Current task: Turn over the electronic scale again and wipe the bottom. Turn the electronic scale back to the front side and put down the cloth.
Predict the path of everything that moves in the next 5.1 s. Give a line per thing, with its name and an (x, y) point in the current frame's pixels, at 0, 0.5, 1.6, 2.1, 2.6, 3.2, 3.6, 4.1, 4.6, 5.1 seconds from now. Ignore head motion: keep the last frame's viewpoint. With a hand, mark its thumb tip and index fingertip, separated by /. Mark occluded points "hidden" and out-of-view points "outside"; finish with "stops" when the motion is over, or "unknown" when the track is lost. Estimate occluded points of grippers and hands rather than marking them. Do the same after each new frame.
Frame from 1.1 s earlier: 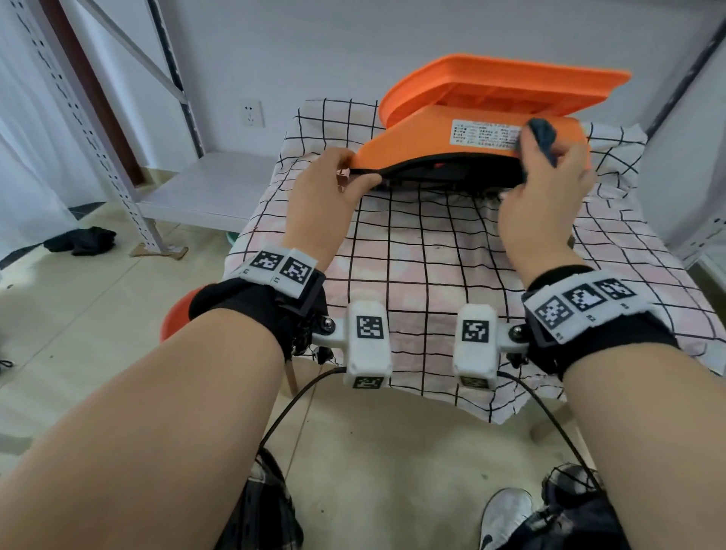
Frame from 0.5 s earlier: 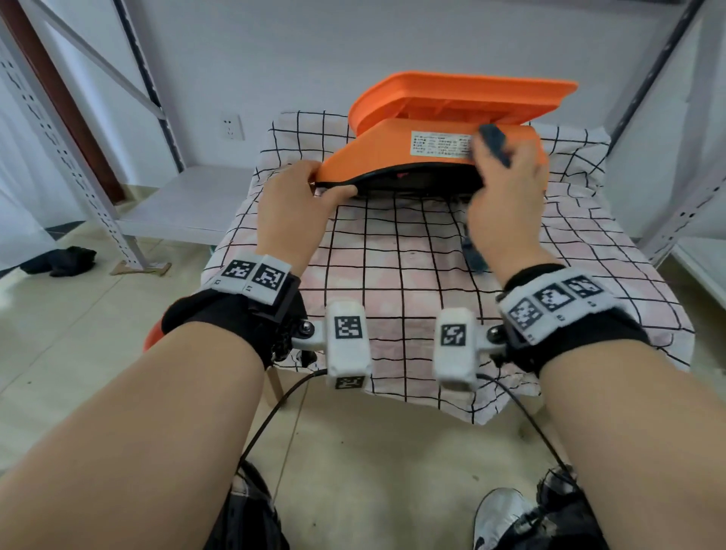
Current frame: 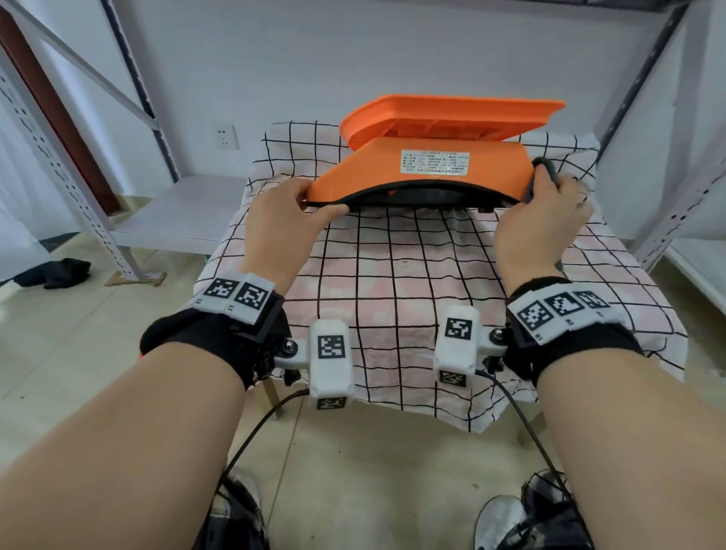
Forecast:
orange electronic scale: (431, 155) (432, 156) (430, 157) (428, 157) (431, 163) (445, 146) (457, 185) (455, 221) (426, 193) (426, 193)
blue cloth: (544, 174) (429, 142) (438, 166) (548, 179) (350, 183) (433, 239) (410, 284) (414, 353) (299, 234) (279, 240)
left hand: (347, 200)/(325, 193) (347, 201)/(326, 191) (348, 204)/(326, 197) (347, 204)/(325, 192) (336, 212)/(326, 206) (368, 213)/(360, 188) (398, 258)/(383, 243) (371, 250)/(349, 277) (292, 235)/(291, 223) (276, 219)/(243, 188)
right hand: (538, 205)/(550, 163) (442, 187)/(425, 170) (454, 204)/(444, 152) (536, 190)/(567, 160) (381, 222)/(349, 179) (460, 218)/(454, 204) (420, 178)/(421, 215) (402, 275)/(414, 287) (283, 183)/(301, 168) (448, 168)/(459, 133)

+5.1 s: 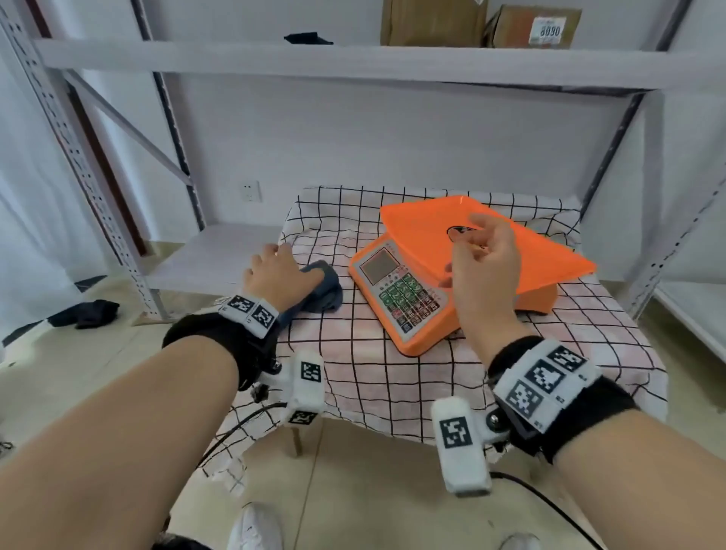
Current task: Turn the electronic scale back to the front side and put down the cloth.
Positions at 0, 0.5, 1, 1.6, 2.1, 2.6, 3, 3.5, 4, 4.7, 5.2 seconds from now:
orange electronic scale: (445, 270) (472, 267) (462, 265) (435, 262) (435, 266) (438, 246) (432, 255) (436, 251) (436, 251) (436, 251) hidden
blue cloth: (319, 289) (336, 297) (336, 297) (336, 297) (336, 297) (336, 297) (336, 297) (336, 297) (309, 291) (154, 339) (211, 376)
left hand: (318, 272)/(289, 247) (395, 235)/(367, 229) (392, 226)/(386, 228) (378, 241)/(371, 238) (351, 224)/(357, 226) (356, 232)/(359, 231) (354, 229)/(358, 231) (341, 235)/(334, 252) (307, 304)/(290, 296) (146, 335)/(141, 339) (203, 374)/(198, 380)
right hand: (460, 240)/(468, 216) (510, 273)/(529, 279) (524, 269)/(539, 261) (522, 228)/(516, 240) (502, 270)/(507, 262) (522, 235)/(529, 221) (511, 246)/(512, 236) (522, 246)/(540, 231) (376, 271)/(367, 265) (182, 357)/(179, 343) (236, 373)/(242, 361)

